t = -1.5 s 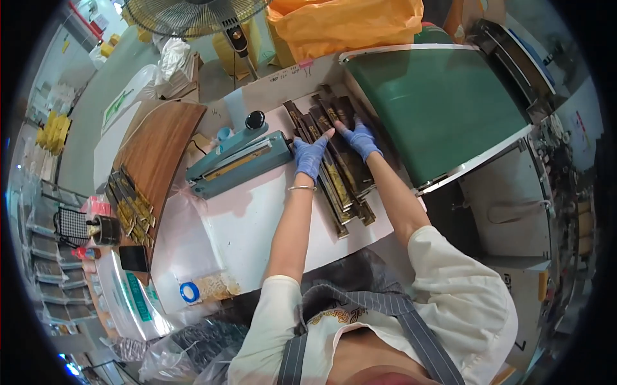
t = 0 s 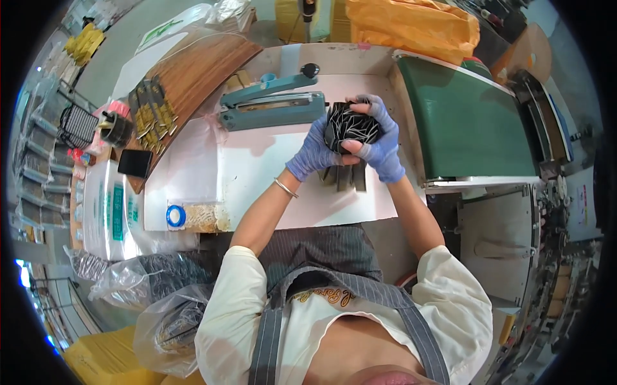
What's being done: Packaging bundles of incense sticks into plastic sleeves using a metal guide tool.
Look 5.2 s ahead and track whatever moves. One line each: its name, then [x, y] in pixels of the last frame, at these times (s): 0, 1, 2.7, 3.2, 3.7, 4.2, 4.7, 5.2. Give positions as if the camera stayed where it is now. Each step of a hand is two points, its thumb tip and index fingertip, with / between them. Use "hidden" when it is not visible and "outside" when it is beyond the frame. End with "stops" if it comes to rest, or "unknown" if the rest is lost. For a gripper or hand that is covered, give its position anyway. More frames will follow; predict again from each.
bundle of black and gold incense packets: [349, 135] [302, 238] [324, 232] [291, 159] [314, 173] [285, 162] [283, 166] [279, 172]
clear plastic sleeve: hidden [198, 178] [318, 219] [288, 159] [305, 161] [284, 155] [280, 160] [277, 166]
teal heat sealer with lever: [272, 104] [272, 104] [272, 104] [272, 104] [272, 104] [261, 98] [281, 105] [276, 104]
left hand: [356, 166]/[348, 104] [208, 178]/[204, 180] [312, 279]/[339, 277] [229, 108]/[235, 102] [315, 191]/[311, 153] [272, 131]/[273, 130] [207, 171]/[201, 169] [210, 166]/[207, 168]
right hand: [346, 150]/[353, 106] [274, 191]/[273, 196] [363, 255]/[347, 254] [343, 121]/[349, 111] [309, 107]/[319, 109] [287, 56]/[291, 52] [319, 82]/[319, 79] [245, 172]/[248, 151]

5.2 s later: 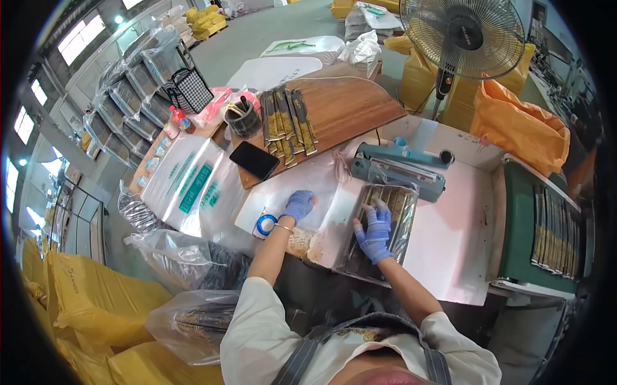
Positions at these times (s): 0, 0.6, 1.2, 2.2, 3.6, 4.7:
bundle of black and gold incense packets: [556, 231] [556, 231] [556, 231] [519, 231] [457, 232] [457, 247]
clear plastic sleeve: [310, 195] [330, 193] [339, 201] [355, 200] stops
left hand: [317, 199]/[312, 199] [333, 192]/[332, 197] [324, 203]/[323, 183] [460, 227]/[457, 209] [475, 204]/[446, 188] [442, 284]/[452, 212]
right hand: [357, 222]/[369, 205] [343, 202]/[344, 206] [362, 205]/[370, 193] [563, 231]/[565, 236] [487, 208]/[494, 214] [456, 278]/[488, 223]

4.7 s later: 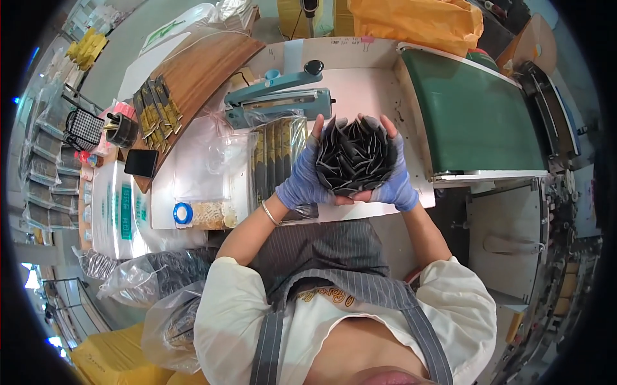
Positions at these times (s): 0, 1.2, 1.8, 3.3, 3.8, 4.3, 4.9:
bundle of black and gold incense packets: [278, 164] [278, 164] [278, 164] [278, 164] [278, 164] [309, 226] [151, 383]
bundle of black and gold incense packets: [354, 157] [320, 245] [348, 226] [280, 156] [270, 161] [308, 213] [131, 363]
clear plastic sleeve: [279, 158] [279, 158] [279, 158] [279, 158] [279, 158] [309, 222] [150, 382]
clear plastic sleeve: [236, 154] [259, 181] [348, 220] [281, 152] [270, 156] [308, 209] [129, 361]
large clear plastic bag of packed bundles: [174, 329] [174, 329] [174, 329] [174, 329] [174, 329] [174, 329] [216, 335]
left hand: [357, 202]/[331, 121] [282, 207]/[294, 195] [313, 194]/[324, 176] [265, 129]/[264, 127] [256, 122]/[263, 116] [306, 247]/[297, 227] [153, 355]/[145, 349]
right hand: [360, 194]/[381, 117] [290, 177]/[283, 173] [386, 219]/[387, 195] [314, 69]/[310, 71] [313, 77]/[311, 75] [322, 249]/[336, 222] [173, 348]/[135, 333]

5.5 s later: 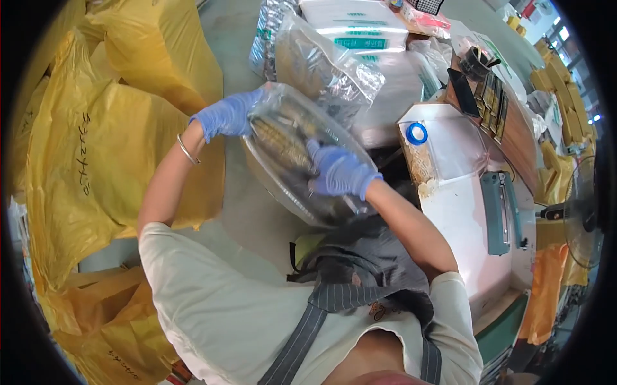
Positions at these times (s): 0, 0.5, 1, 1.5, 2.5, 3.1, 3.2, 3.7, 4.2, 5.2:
bundle of black and gold incense packets: [299, 154] [326, 160] [287, 137] hidden hidden hidden hidden hidden hidden hidden
bundle of black and gold incense packets: [297, 142] [318, 144] [289, 122] [274, 124] [263, 122] [263, 122] [263, 122] hidden hidden hidden
bundle of black and gold incense packets: outside outside outside outside outside outside outside outside [469, 327] [485, 284]
clear plastic sleeve: [296, 152] [326, 158] [287, 135] hidden hidden hidden hidden hidden hidden hidden
clear plastic sleeve: [294, 140] [316, 141] [287, 119] [272, 122] [262, 120] [262, 120] [262, 120] hidden hidden hidden
clear plastic sleeve: hidden hidden hidden hidden [459, 144] [461, 190] [460, 198] [475, 209] stops
large clear plastic bag of packed bundles: [304, 154] [301, 154] [281, 122] [279, 135] [242, 125] stops
left hand: [247, 127]/[270, 94] [257, 93]/[252, 82] [209, 56]/[214, 57] [191, 61]/[197, 63] [446, 164]/[446, 163] [470, 170]/[464, 167] [457, 191]/[459, 182] [472, 255]/[479, 250] [477, 281]/[484, 277] [495, 285]/[498, 269]
right hand: [320, 180]/[320, 138] [370, 165]/[378, 157] [349, 156]/[351, 159] [344, 158]/[349, 157] [440, 234]/[436, 240] [468, 208]/[465, 209] [465, 204]/[461, 207] [480, 283]/[481, 283] outside [498, 284]/[489, 292]

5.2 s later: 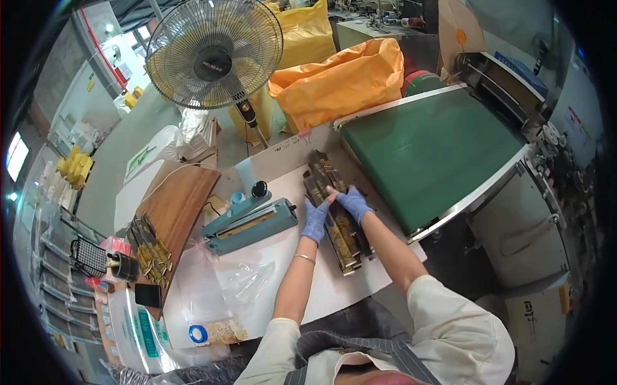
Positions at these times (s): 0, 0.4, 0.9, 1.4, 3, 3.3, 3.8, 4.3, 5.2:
bundle of black and gold incense packets: [337, 214] [319, 210] [321, 249] [331, 326] [274, 254] [265, 256] [276, 280] [300, 261] [289, 258]
clear plastic sleeve: [247, 284] [247, 284] [247, 284] [247, 284] [276, 262] [264, 255] [272, 280] [296, 257] [286, 253]
teal heat sealer with lever: [249, 221] [249, 221] [249, 221] [249, 221] [249, 221] [249, 221] [249, 221] [234, 226] [252, 211]
left hand: [336, 196]/[319, 191] [330, 245]/[300, 199] [336, 287]/[290, 219] [281, 295]/[275, 289] [233, 248]/[233, 240] [210, 236]/[212, 235] [269, 290]/[245, 262] [281, 238]/[276, 230] [209, 286]/[206, 283]
right hand: [336, 189]/[352, 185] [329, 235]/[328, 202] [326, 285]/[314, 217] [303, 286]/[298, 292] [312, 252]/[308, 247] [286, 220]/[285, 216] [268, 265]/[267, 257] [230, 183]/[235, 174] [285, 189]/[288, 176]

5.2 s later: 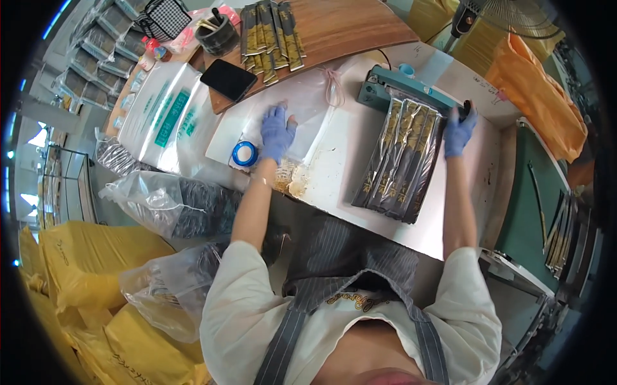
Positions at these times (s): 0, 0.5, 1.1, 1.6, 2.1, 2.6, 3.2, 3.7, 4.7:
bundle of black and gold incense packets: [400, 160] [378, 168] [376, 160] stops
bundle of black and gold incense packets: [557, 231] [557, 231] [557, 231] [557, 231] [557, 231] [557, 231] [557, 231] [530, 202] [482, 180]
clear plastic sleeve: [402, 154] [380, 162] [377, 155] stops
clear plastic sleeve: [299, 116] [305, 124] [343, 126] [347, 119] [351, 157] stops
left hand: [302, 117]/[299, 111] [310, 134]/[305, 130] [331, 129]/[326, 117] [384, 164]/[387, 152] [436, 152]/[436, 135] [449, 149]/[450, 133] [464, 159]/[463, 143] [476, 166]/[476, 149] [490, 148]/[475, 139]
right hand: [459, 112]/[468, 106] [400, 161]/[411, 146] [360, 142]/[363, 143] [403, 195]/[409, 191] [485, 247]/[491, 245] [547, 257]/[553, 262] [550, 264]/[551, 265] [560, 250]/[563, 255] [526, 194]/[530, 190]

